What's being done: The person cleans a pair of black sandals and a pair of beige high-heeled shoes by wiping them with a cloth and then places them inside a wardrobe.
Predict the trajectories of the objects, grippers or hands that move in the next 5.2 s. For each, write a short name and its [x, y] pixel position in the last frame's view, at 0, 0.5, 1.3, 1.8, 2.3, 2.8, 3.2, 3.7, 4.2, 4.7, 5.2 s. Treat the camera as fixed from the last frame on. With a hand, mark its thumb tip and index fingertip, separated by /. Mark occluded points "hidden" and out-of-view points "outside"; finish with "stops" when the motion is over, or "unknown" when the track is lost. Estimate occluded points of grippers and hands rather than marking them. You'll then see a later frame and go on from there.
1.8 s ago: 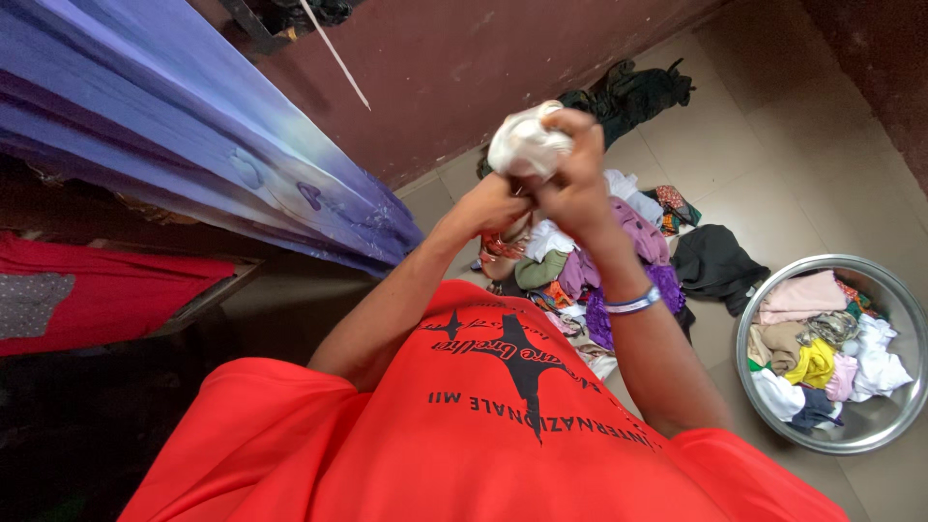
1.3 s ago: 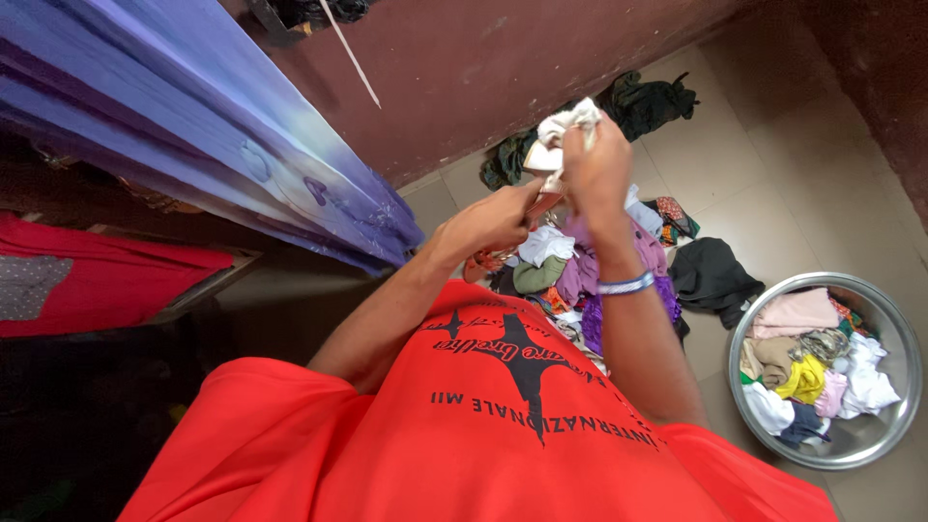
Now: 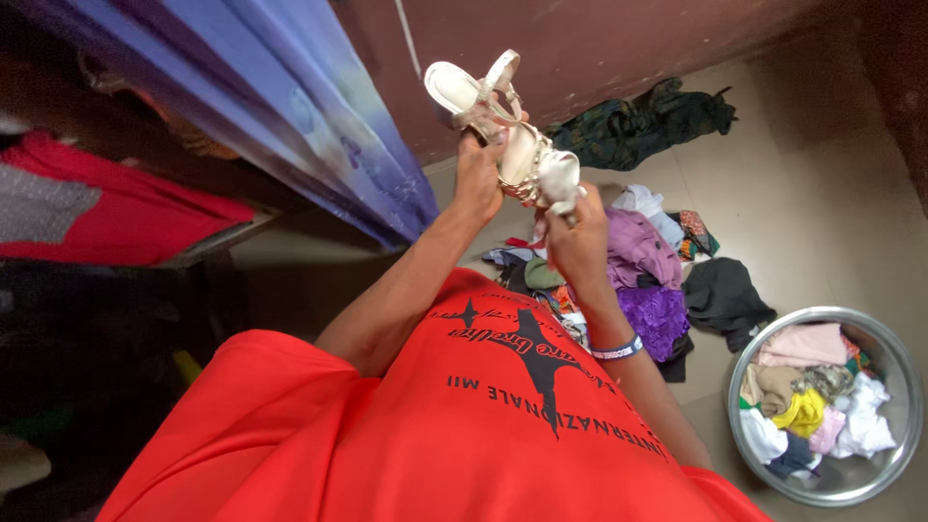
white wiping cloth: [558, 181] [493, 222] [418, 163] [350, 186] [321, 173] [392, 219] [464, 193] [604, 165] [682, 97] outside outside
beige high-heeled shoe: [493, 126] [441, 140] [400, 42] [293, 84] [287, 75] [253, 73] hidden hidden hidden hidden hidden
blue-purple curtain: [283, 101] [283, 101] [296, 37] outside outside outside outside outside outside hidden hidden
left hand: [503, 133]/[497, 111] [389, 163]/[386, 163] [240, 115]/[249, 112] [279, 68]/[283, 44] [271, 117]/[260, 103] [368, 199]/[380, 200] [430, 138]/[433, 145] [556, 129]/[556, 130] [707, 38]/[685, 81] outside outside
right hand: [547, 218]/[552, 186] [463, 209]/[456, 187] [385, 112]/[393, 96] [313, 152]/[308, 134] [283, 137]/[283, 136] [396, 212]/[390, 203] [496, 201]/[489, 196] [683, 145]/[655, 134] [733, 54]/[705, 69] outside outside

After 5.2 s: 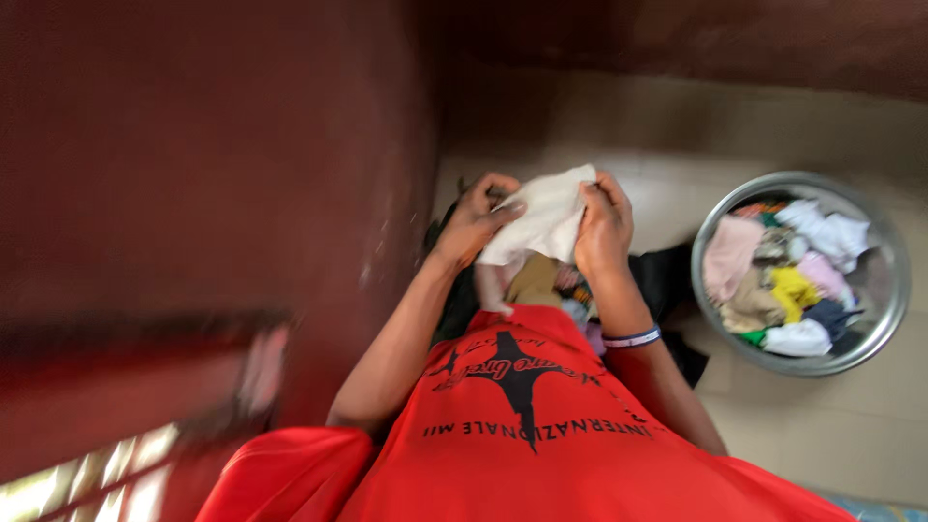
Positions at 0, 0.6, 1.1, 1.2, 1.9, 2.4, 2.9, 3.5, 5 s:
white wiping cloth: [539, 225] [790, 42] outside outside hidden hidden hidden hidden hidden
left hand: [519, 211]/[513, 194] [806, 17]/[804, 13] outside outside unknown
right hand: [585, 185]/[575, 181] [826, 6]/outside outside outside unknown

